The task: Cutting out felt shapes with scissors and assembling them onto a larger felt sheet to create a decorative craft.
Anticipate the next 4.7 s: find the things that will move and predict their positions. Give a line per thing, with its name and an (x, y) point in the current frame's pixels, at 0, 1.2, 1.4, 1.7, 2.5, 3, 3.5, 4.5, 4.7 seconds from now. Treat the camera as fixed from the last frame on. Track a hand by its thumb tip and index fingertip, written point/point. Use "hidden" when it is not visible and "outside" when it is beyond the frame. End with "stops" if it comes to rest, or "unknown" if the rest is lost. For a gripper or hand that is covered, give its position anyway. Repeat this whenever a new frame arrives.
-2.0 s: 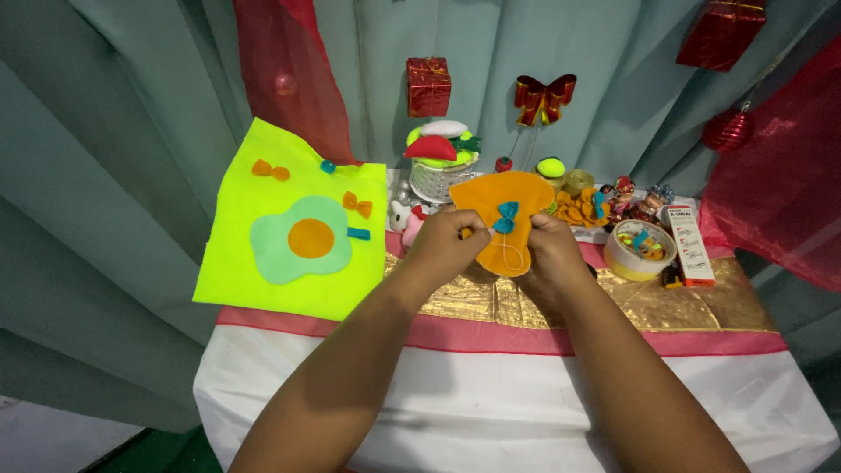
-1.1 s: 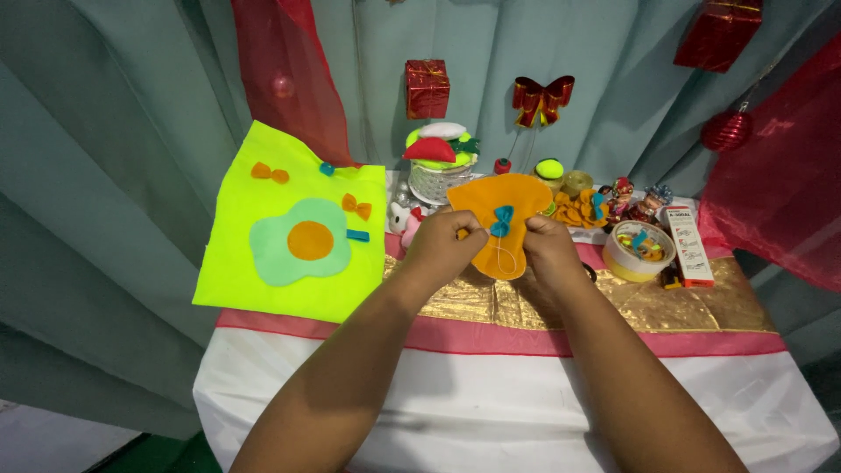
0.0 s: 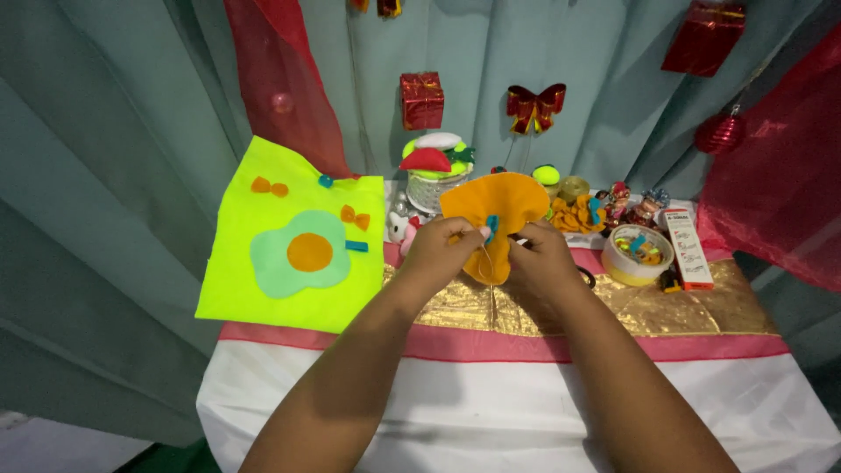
orange felt heart with blue bow: (494, 221) (497, 221) (497, 223) (495, 223) (494, 223) (490, 224) (497, 219) (480, 209) (487, 218)
sewing needle with white thread: (484, 248) (480, 249) (478, 244) (481, 247) (479, 244) (507, 242) (517, 239) (559, 224) (587, 221)
left hand: (485, 240)/(483, 249) (478, 230)/(471, 211) (481, 232)/(480, 214) (480, 226)/(482, 217) (476, 224)/(477, 216) (472, 218)/(470, 212) (480, 224)/(477, 218) (470, 221)/(474, 206) (484, 235)/(491, 219)
right hand: (495, 241)/(495, 233) (505, 232)/(498, 232) (497, 239)/(495, 231) (493, 232)/(493, 226) (501, 233)/(507, 225) (503, 242)/(492, 227) (497, 232)/(503, 229) (585, 208)/(586, 215) (623, 207)/(623, 214)

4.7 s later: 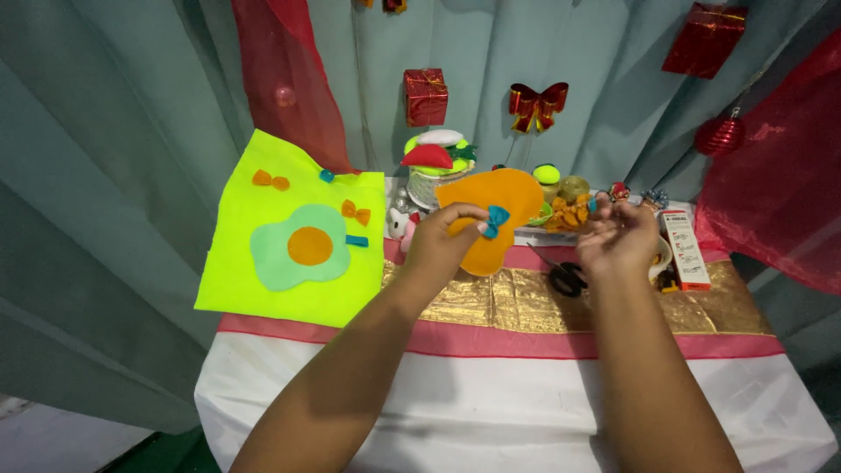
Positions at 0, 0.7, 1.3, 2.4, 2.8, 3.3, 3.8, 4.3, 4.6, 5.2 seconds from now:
orange felt heart with blue bow: (490, 215) (488, 209) (480, 202) (486, 220) (486, 207) (480, 248) (479, 238) (497, 279) (499, 282) (496, 287)
sewing needle with white thread: (589, 221) (612, 217) (627, 210) (512, 224) (492, 230) (510, 246) (522, 222) (584, 244) (608, 238) (608, 240)
left hand: (487, 232)/(494, 216) (478, 226)/(490, 210) (476, 217)/(476, 191) (489, 232)/(475, 187) (485, 222)/(425, 162) (508, 257)/(491, 236) (491, 236)/(479, 223) (507, 276)/(505, 256) stops
right hand: (624, 207)/(624, 214) (653, 201)/(649, 197) (665, 200)/(654, 202) (512, 213)/(514, 211) (475, 224)/(483, 226) (505, 259)/(506, 250) (524, 229)/(519, 206) (665, 178)/(647, 153) (711, 174)/(697, 158) (690, 173)/(666, 164)

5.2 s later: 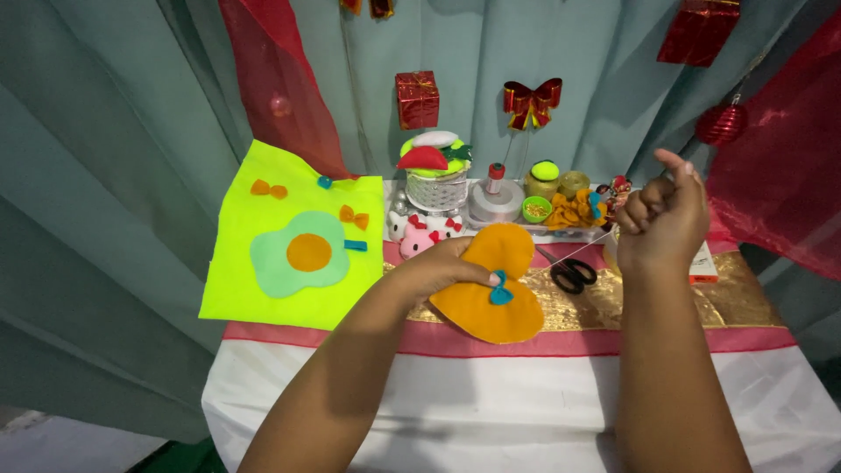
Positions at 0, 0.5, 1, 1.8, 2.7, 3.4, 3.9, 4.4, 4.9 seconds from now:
orange felt heart with blue bow: (493, 288) (482, 293) (484, 293) (530, 267) (504, 230) (506, 228) (513, 232) (513, 229) (515, 236)
black-handled scissors: (565, 269) (565, 269) (565, 269) (565, 269) (562, 276) (526, 290) (512, 286) stops
sewing needle with white thread: (605, 236) (596, 181) (533, 185) (672, 157) hidden hidden hidden hidden hidden
left hand: (498, 279)/(505, 258) (476, 248)/(484, 227) (515, 274)/(519, 249) (507, 260)/(519, 244) (479, 225)/(480, 224) (475, 228)/(477, 224) (477, 234)/(477, 231) (476, 232)/(476, 229) (482, 234)/(479, 236)
right hand: (685, 166)/(660, 158) (631, 168)/(589, 170) (557, 163)/(510, 175) (704, 149)/(653, 154) (567, 292)/(568, 279) (525, 315)/(530, 266) (511, 308)/(515, 266) stops

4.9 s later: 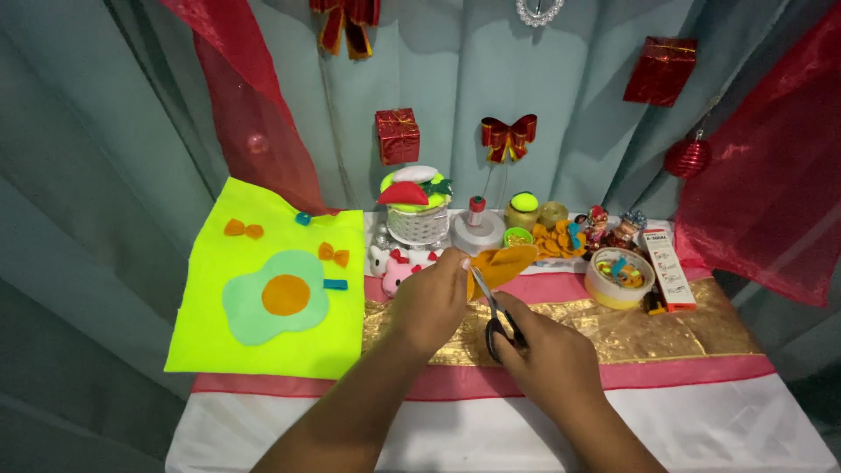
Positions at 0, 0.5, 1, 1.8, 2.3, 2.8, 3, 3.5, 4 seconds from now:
orange felt heart with blue bow: (498, 268) (496, 271) (484, 266) (477, 249) (463, 248) (473, 266) (478, 272) (505, 283) (494, 283)
black-handled scissors: (497, 321) (499, 322) (541, 317) (570, 332) stops
sewing needle with white thread: hidden hidden hidden (483, 335) (596, 240) (573, 251) (595, 223) hidden hidden
left hand: (465, 267)/(462, 268) (461, 264)/(464, 267) (454, 259)/(457, 267) (442, 245)/(456, 245) (429, 242)/(442, 253) (448, 257)/(454, 254) (444, 261)/(450, 256) (452, 243)/(476, 249) (448, 244)/(460, 240)
right hand: (500, 338)/(499, 296) (505, 339)/(498, 294) (539, 334)/(537, 295) (507, 352)/(500, 366) (611, 228)/(600, 229) (586, 248)/(581, 242) (591, 231)/(598, 205) (539, 243)/(531, 247) (534, 248)/(523, 255)

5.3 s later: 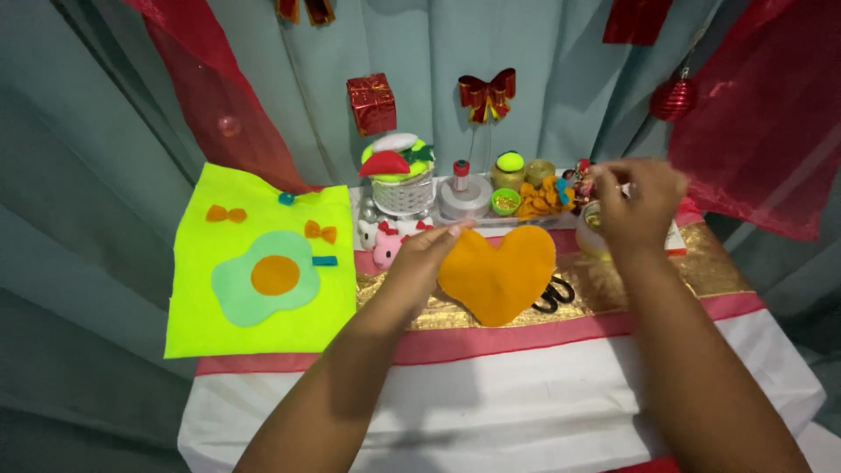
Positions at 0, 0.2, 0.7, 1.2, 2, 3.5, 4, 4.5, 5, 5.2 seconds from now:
orange felt heart with blue bow: (497, 275) (483, 295) (495, 308) (495, 308) (480, 309) (487, 242) (483, 259) (485, 249) (499, 257) (509, 241)
left hand: (458, 227)/(467, 222) (452, 237)/(458, 218) (465, 287)/(466, 219) (464, 285)/(470, 213) (455, 277)/(467, 217) (444, 225)/(453, 223) (480, 257)/(408, 201) (432, 220)/(442, 217) (474, 260)/(456, 231) (447, 244)/(459, 247)
right hand: (592, 168)/(598, 173) (644, 167)/(645, 184) (633, 176)/(628, 165) (482, 264)/(483, 245) (614, 211)/(608, 211) (521, 213)/(506, 215) (495, 239)/(499, 219) (528, 209)/(519, 208) (531, 210)/(525, 207) (554, 198)/(548, 192)

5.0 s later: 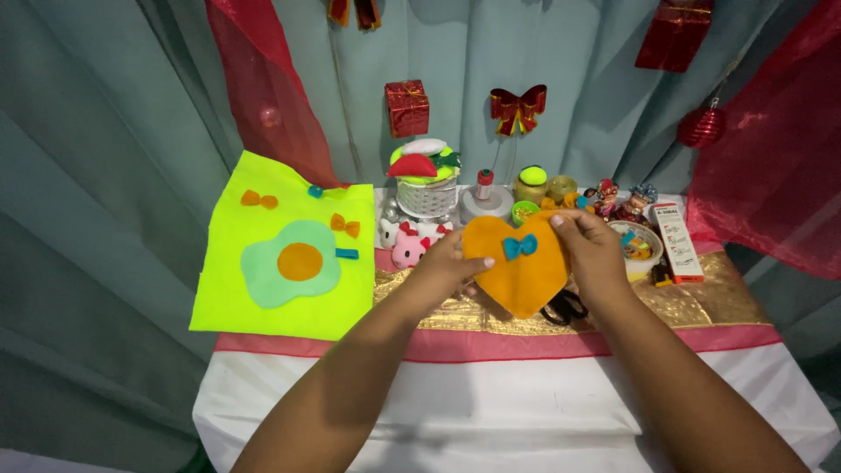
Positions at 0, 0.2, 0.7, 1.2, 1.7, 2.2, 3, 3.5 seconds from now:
orange felt heart with blue bow: (519, 260) (530, 245) (542, 237) (552, 230) (549, 224) (524, 234) (507, 249) (297, 245)
left hand: (495, 260)/(479, 232) (468, 243)/(480, 247) (471, 242)/(468, 224) (479, 247)/(485, 270) (485, 265)/(486, 218) (486, 241)/(485, 240) (477, 230)/(486, 222) (261, 203)/(252, 190)
right hand: (556, 217)/(550, 215) (580, 207)/(574, 201) (590, 203)/(583, 200) (608, 198)/(603, 195) (603, 200)/(595, 196) (569, 209)/(562, 204) (559, 217)/(558, 190) (537, 245)/(537, 207)

